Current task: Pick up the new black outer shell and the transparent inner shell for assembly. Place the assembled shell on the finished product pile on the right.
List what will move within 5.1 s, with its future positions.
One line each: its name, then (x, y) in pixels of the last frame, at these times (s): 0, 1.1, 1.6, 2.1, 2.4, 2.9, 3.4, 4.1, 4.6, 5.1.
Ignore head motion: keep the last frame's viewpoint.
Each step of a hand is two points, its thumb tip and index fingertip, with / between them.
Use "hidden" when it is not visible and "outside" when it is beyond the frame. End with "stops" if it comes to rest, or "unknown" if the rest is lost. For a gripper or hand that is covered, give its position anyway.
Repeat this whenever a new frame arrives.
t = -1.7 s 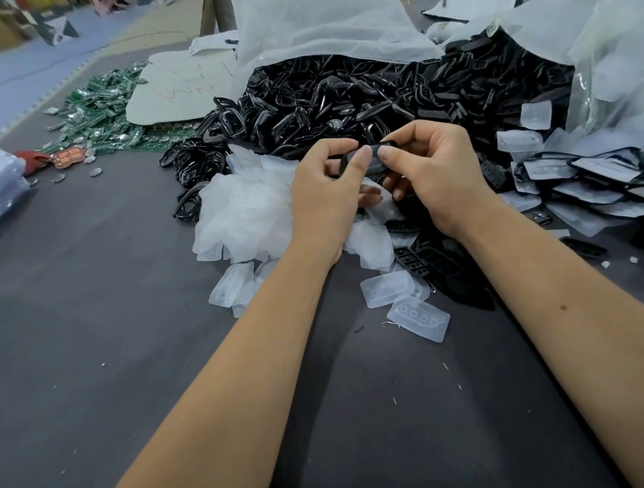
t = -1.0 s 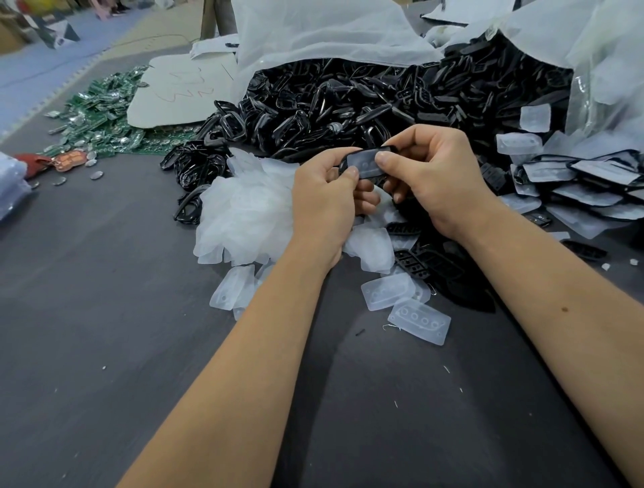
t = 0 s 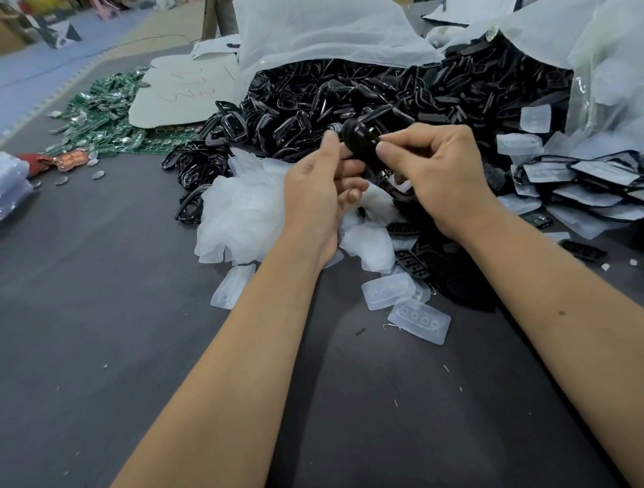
black key fob shell with translucent liner: (362, 144) (359, 154) (362, 160) (361, 157) (360, 155) (364, 153) (588, 135) hidden hidden hidden
black outer shell frame: hidden hidden hidden hidden hidden hidden hidden hidden (366, 169) (354, 158)
left hand: (332, 138)/(359, 158) (348, 150)/(358, 155) (350, 153)/(356, 150) (345, 152)/(349, 143) (346, 151)/(349, 142) (351, 152)/(349, 148) (549, 150)/(561, 145) (432, 176)/(442, 166) (337, 194)/(348, 184) (346, 159)/(348, 150)
right hand: (379, 150)/(374, 148) (376, 172)/(370, 152) (379, 177)/(366, 146) (378, 168)/(371, 144) (379, 166)/(372, 147) (382, 163)/(372, 149) (623, 135)/(601, 121) (484, 151)/(451, 151) (375, 166)/(361, 155) (360, 170)/(377, 147)

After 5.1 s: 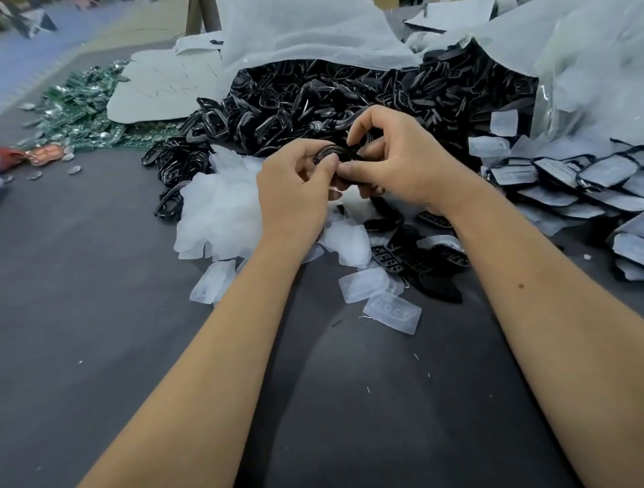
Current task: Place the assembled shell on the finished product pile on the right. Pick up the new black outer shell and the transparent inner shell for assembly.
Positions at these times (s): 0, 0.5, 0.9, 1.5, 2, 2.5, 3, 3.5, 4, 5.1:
black outer shell frame: (333, 157) (317, 166) (315, 167) (322, 169) (323, 169) (324, 170) (333, 165) (334, 169) (344, 162) (330, 161)
black button insert: hidden hidden (354, 165) (348, 163) (352, 161) (350, 164) (347, 162) (339, 167) (344, 162) (361, 143)
left hand: (326, 158)/(328, 149) (309, 167)/(318, 149) (307, 170)/(312, 147) (319, 175)/(320, 144) (319, 177)/(323, 148) (320, 173)/(327, 151) (316, 183)/(328, 148) (321, 179)/(332, 152) (322, 173)/(333, 152) (335, 170)/(325, 141)
right hand: (339, 169)/(355, 147) (365, 232)/(371, 222) (353, 158)/(354, 153) (353, 161)/(354, 150) (352, 155)/(358, 155) (356, 156)/(366, 149) (352, 153)/(360, 159) (347, 158)/(356, 167) (348, 156)/(355, 156) (375, 135)/(378, 138)

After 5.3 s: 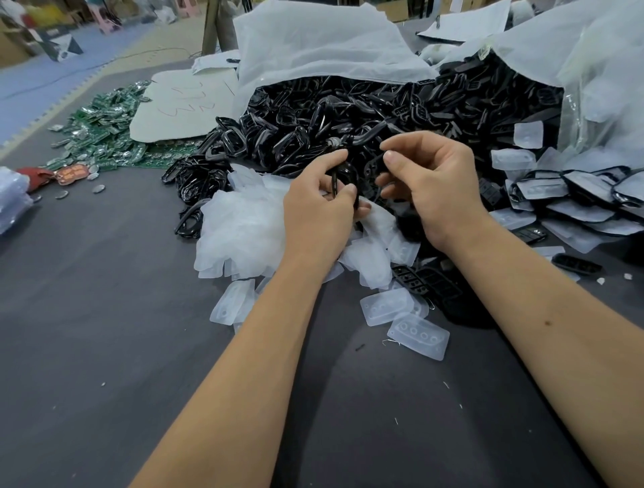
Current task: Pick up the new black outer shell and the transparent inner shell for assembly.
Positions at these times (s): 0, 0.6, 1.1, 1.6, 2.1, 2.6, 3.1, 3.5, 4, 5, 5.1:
black outer shell frame: (344, 182) (363, 196) (358, 185) (361, 180) (343, 173) (338, 185) (351, 183) stops
black button insert: (374, 168) (361, 168) (358, 183) (361, 181) (345, 173) (350, 178) (354, 183) hidden hidden hidden hidden
translucent inner shell: hidden hidden hidden hidden (359, 214) (368, 184) (384, 154) (368, 165) (354, 181) stops
left hand: (344, 188)/(345, 153) (338, 170)/(328, 184) (334, 181)/(347, 175) (348, 180)/(346, 178) (335, 181)/(327, 181) (339, 182)/(339, 168) (339, 186)/(348, 168) (340, 183)/(353, 166) (337, 195)/(356, 168) (344, 184)/(356, 171) (344, 184)/(356, 171)
right hand: (387, 159)/(383, 151) (370, 163)/(377, 165) (367, 182)/(380, 176) (369, 182)/(377, 167) (356, 222)/(372, 207) (364, 168)/(371, 171) (389, 156)/(395, 148) (379, 157)/(384, 161) (358, 171)/(378, 175) (361, 167)/(378, 178) (361, 164)/(379, 177)

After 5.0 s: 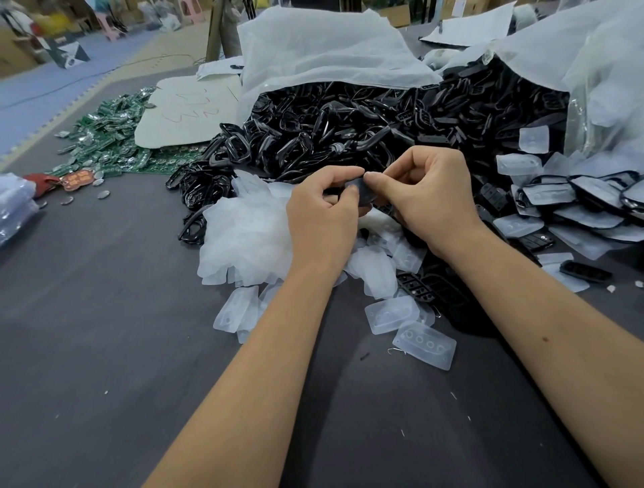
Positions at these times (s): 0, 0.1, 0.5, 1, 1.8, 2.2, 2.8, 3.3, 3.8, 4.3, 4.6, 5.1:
left hand: (348, 190)/(360, 177) (348, 190)/(360, 177) (342, 190)/(355, 176) (342, 188)/(355, 177) (340, 185)/(354, 175) (350, 189)/(353, 177) (344, 188)/(351, 180) (358, 190)/(355, 174) (357, 182)/(360, 188) (358, 180)/(356, 188) (339, 179)/(353, 196) (330, 180)/(350, 188)
right hand: (364, 173)/(382, 184) (365, 170)/(383, 183) (373, 177)/(381, 177) (371, 176)/(396, 163) (370, 175)/(371, 182) (373, 173)/(370, 183) (376, 181)/(374, 183) (375, 175)/(374, 182) (375, 173)/(371, 179) (372, 178)/(368, 175) (383, 176)/(366, 171) (366, 184)/(357, 169)

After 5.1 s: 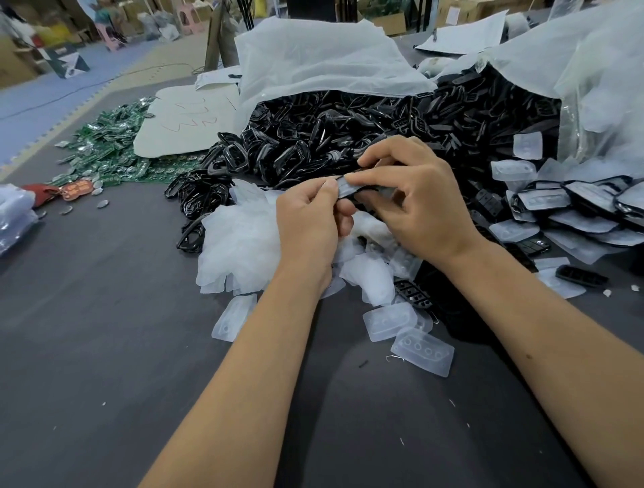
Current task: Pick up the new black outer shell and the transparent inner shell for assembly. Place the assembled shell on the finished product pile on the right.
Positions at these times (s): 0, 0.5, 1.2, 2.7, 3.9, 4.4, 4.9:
left hand: (326, 188)/(347, 195) (339, 181)/(350, 180) (334, 181)/(350, 180) (551, 191)/(575, 183) (335, 212)/(343, 196) (338, 180)/(341, 171) (335, 184)/(336, 181)
right hand: (362, 192)/(354, 177) (369, 180)/(362, 179) (369, 183)/(357, 175) outside/(579, 166) (384, 196)/(365, 172) (400, 169)/(390, 163) (375, 200)/(383, 198)

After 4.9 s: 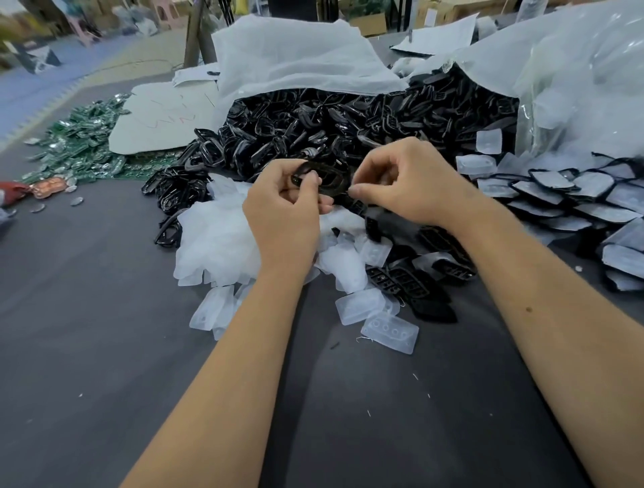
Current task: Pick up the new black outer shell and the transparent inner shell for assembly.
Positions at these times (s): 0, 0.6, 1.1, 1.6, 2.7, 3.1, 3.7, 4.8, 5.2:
black outer shell frame: (322, 179) (323, 189) (311, 185) (308, 184) (333, 175) (325, 188) (330, 184) (338, 186) (335, 186)
black button insert: hidden hidden (348, 178) (348, 174) (347, 174) (331, 182) (344, 177) (344, 184) (340, 184)
left hand: (308, 178)/(309, 175) (297, 167)/(311, 170) (292, 186)/(307, 173) (286, 181)/(302, 174) (321, 178)/(321, 165) (300, 161)/(317, 156) (328, 195)/(320, 168) (330, 205)/(337, 167) (330, 200)/(338, 167)
right hand: (347, 192)/(355, 190) (349, 196)/(354, 190) (362, 179)/(362, 166) (359, 171)/(366, 164) (358, 169)/(361, 176) (345, 179)/(347, 184) (357, 168)/(361, 171) (358, 170)/(357, 173) (351, 174)/(355, 176)

